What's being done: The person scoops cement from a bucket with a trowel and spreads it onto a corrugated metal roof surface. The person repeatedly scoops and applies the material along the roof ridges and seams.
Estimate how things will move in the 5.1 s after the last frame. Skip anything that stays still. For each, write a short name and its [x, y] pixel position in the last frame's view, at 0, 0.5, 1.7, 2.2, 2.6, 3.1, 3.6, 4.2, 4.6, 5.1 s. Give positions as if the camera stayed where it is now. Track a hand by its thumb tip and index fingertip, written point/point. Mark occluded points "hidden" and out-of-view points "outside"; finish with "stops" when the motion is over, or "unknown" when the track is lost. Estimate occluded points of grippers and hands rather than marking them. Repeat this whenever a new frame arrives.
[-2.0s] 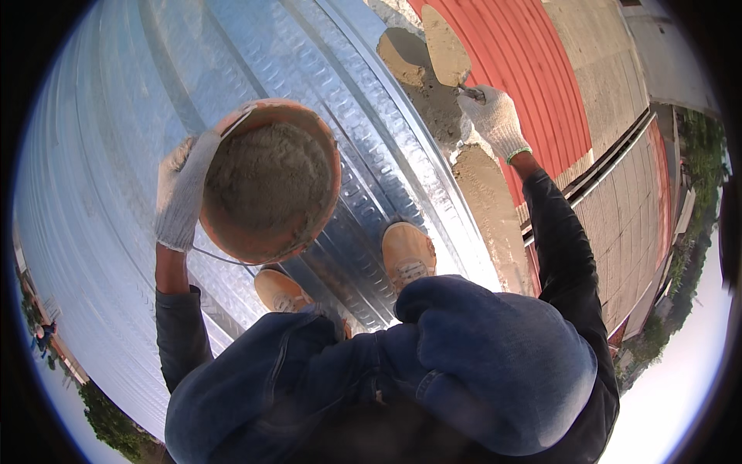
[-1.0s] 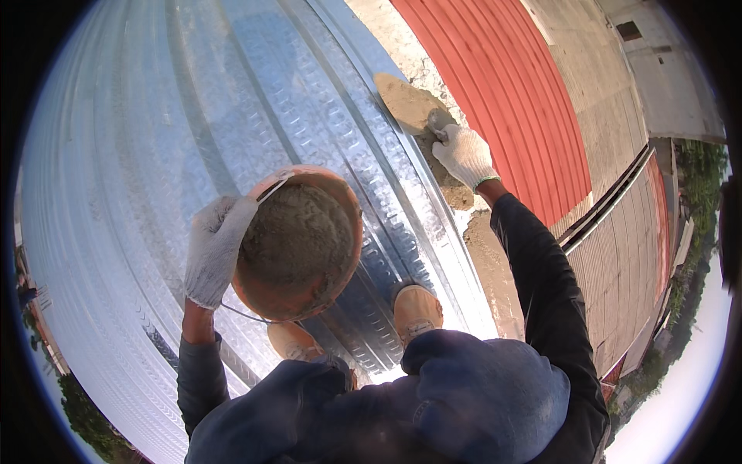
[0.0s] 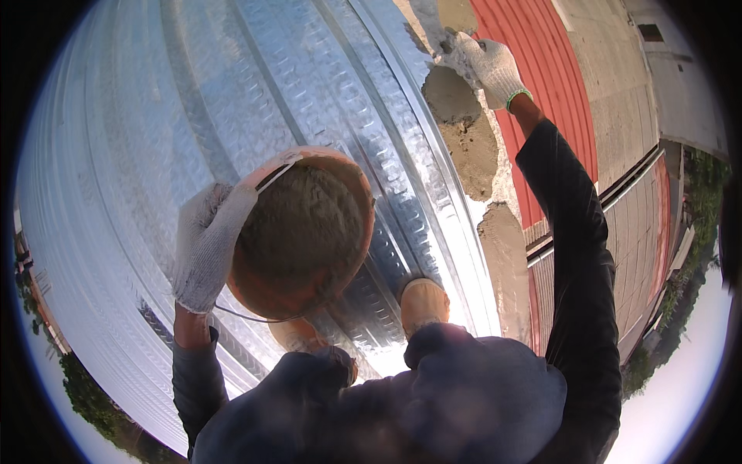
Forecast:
orange cement bucket: [299, 233] [301, 233] [305, 248] [309, 240] [294, 224] [300, 231] [292, 223] [292, 224] [290, 225] [283, 218]
pointed metal trowel: [459, 23] [469, 126] [346, 211] [335, 276] [478, 159] [459, 69] [476, 133] [498, 215] [504, 222] [494, 194]
left hand: [246, 191]/[247, 212] [243, 178]/[247, 194] [265, 202]/[269, 204] [258, 195]/[259, 212] [219, 188]/[230, 190] [232, 195]/[240, 195] [215, 189]/[222, 180] [215, 192]/[220, 185] [211, 193]/[216, 188] [200, 187]/[207, 178]
right hand: [459, 43]/[466, 59] [499, 152]/[512, 159] [397, 242]/[408, 229] [381, 298]/[394, 292] [477, 229]/[484, 220] [494, 93]/[501, 112] [503, 159]/[517, 175] [514, 248]/[517, 249] [518, 255]/[521, 257] [508, 218]/[509, 220]

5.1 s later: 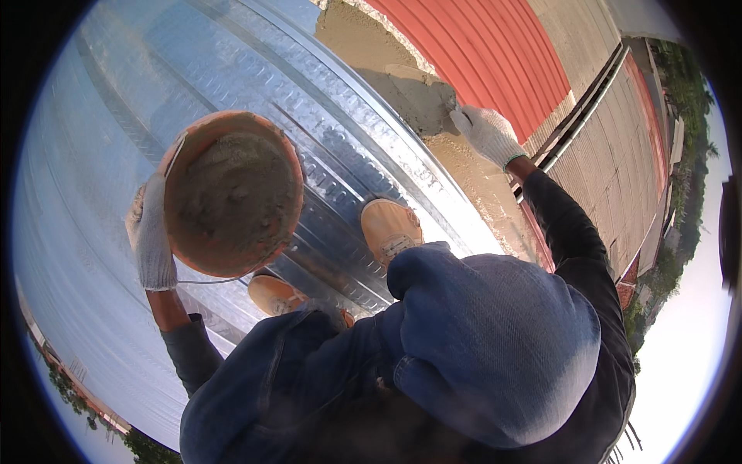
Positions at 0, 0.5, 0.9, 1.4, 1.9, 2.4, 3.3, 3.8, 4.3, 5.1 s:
orange cement bucket: [233, 194] [212, 195] [236, 198] [243, 198] [239, 197] [234, 192] [241, 193] stops
pointed metal trowel: [430, 102] [480, 187] [435, 187] [269, 143] [267, 214] [338, 130] [379, 55] [401, 82] [427, 64] [406, 48]
left hand: [155, 192]/[160, 184] [137, 192]/[144, 181] [164, 180]/[174, 190] [191, 178]/[197, 188] [194, 171]/[203, 193] [163, 189]/[170, 198] [173, 177]/[179, 186] [170, 182]/[177, 191] [168, 194]/[170, 208] [170, 186]/[176, 196]
right hand: [452, 119]/[459, 123] [497, 209]/[498, 212] [462, 229]/[469, 223] [333, 150]/[338, 134] [299, 231]/[321, 217] [387, 182]/[399, 179] [374, 83]/[370, 102] [404, 117]/[397, 137] [436, 120]/[441, 111] [458, 59]/[452, 49]

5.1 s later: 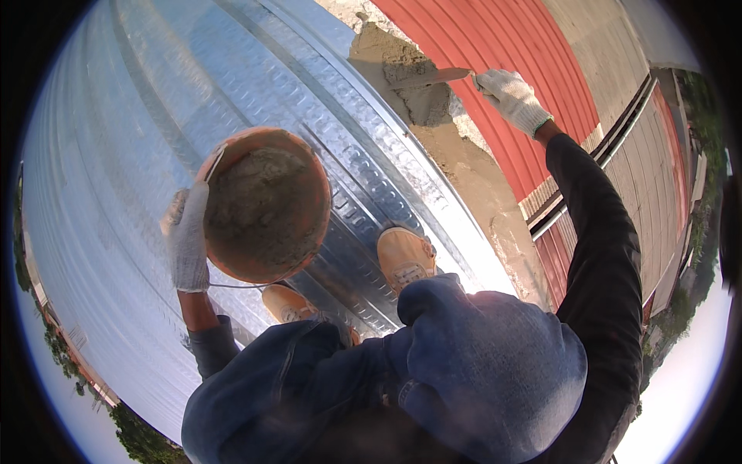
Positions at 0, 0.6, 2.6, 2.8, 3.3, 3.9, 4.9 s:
pointed metal trowel: [436, 78] [421, 36] [462, 148] [491, 151] [471, 127] [464, 109] [448, 98]
right hand: [485, 93]/[480, 82] [465, 60]/[464, 54] [478, 184]/[476, 202] [493, 196]/[497, 202] [476, 186]/[485, 178] [475, 157]/[484, 152] [497, 122]/[491, 112]

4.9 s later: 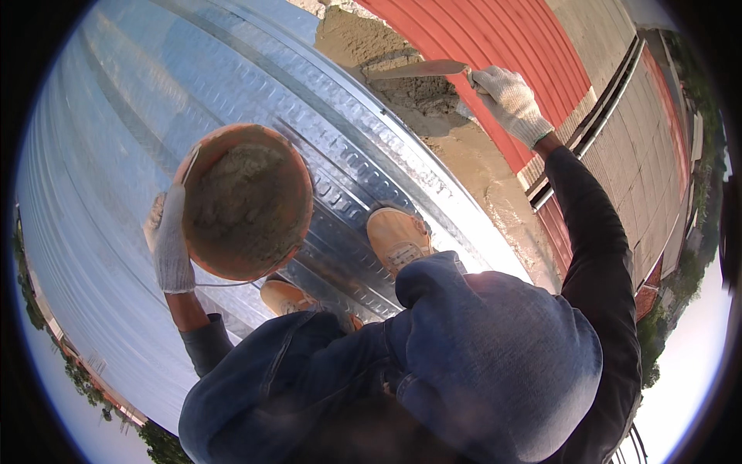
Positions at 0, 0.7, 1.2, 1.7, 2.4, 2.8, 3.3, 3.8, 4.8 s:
pointed metal trowel: [427, 70] [473, 107] [491, 117] [403, 76] [404, 84] [460, 138] [457, 133] [496, 167] [507, 133]
right hand: [480, 89]/[474, 80] [519, 114]/[513, 107] [502, 153]/[494, 168] [398, 101]/[387, 122] [415, 115]/[431, 128] [463, 172]/[473, 187] [459, 167]/[466, 185] [492, 207]/[497, 215] [506, 181]/[513, 180]

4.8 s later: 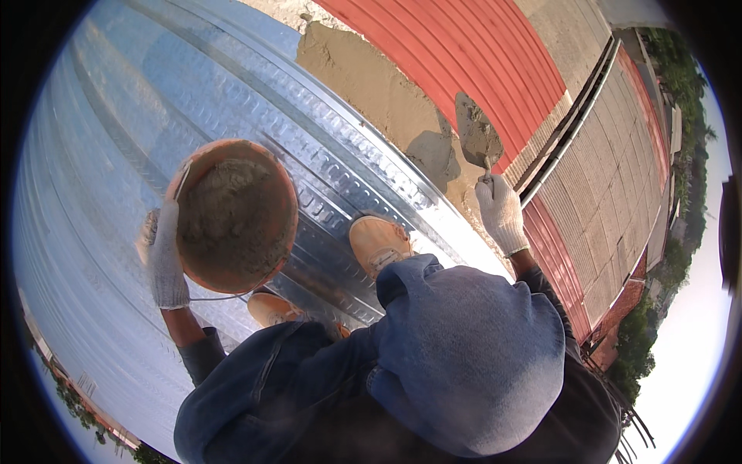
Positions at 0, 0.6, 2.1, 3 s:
orange cement bucket: [234, 216] [235, 217] [229, 216] [207, 217]
pointed metal trowel: [479, 138] [461, 162] [413, 131] [505, 245]
left hand: [167, 210]/[171, 206] [165, 214]/[170, 214] [159, 211]/[163, 207] [145, 215]/[151, 219]
right hand: [481, 184]/[487, 183] [478, 189]/[483, 200] [447, 144]/[458, 147] [520, 265]/[526, 272]

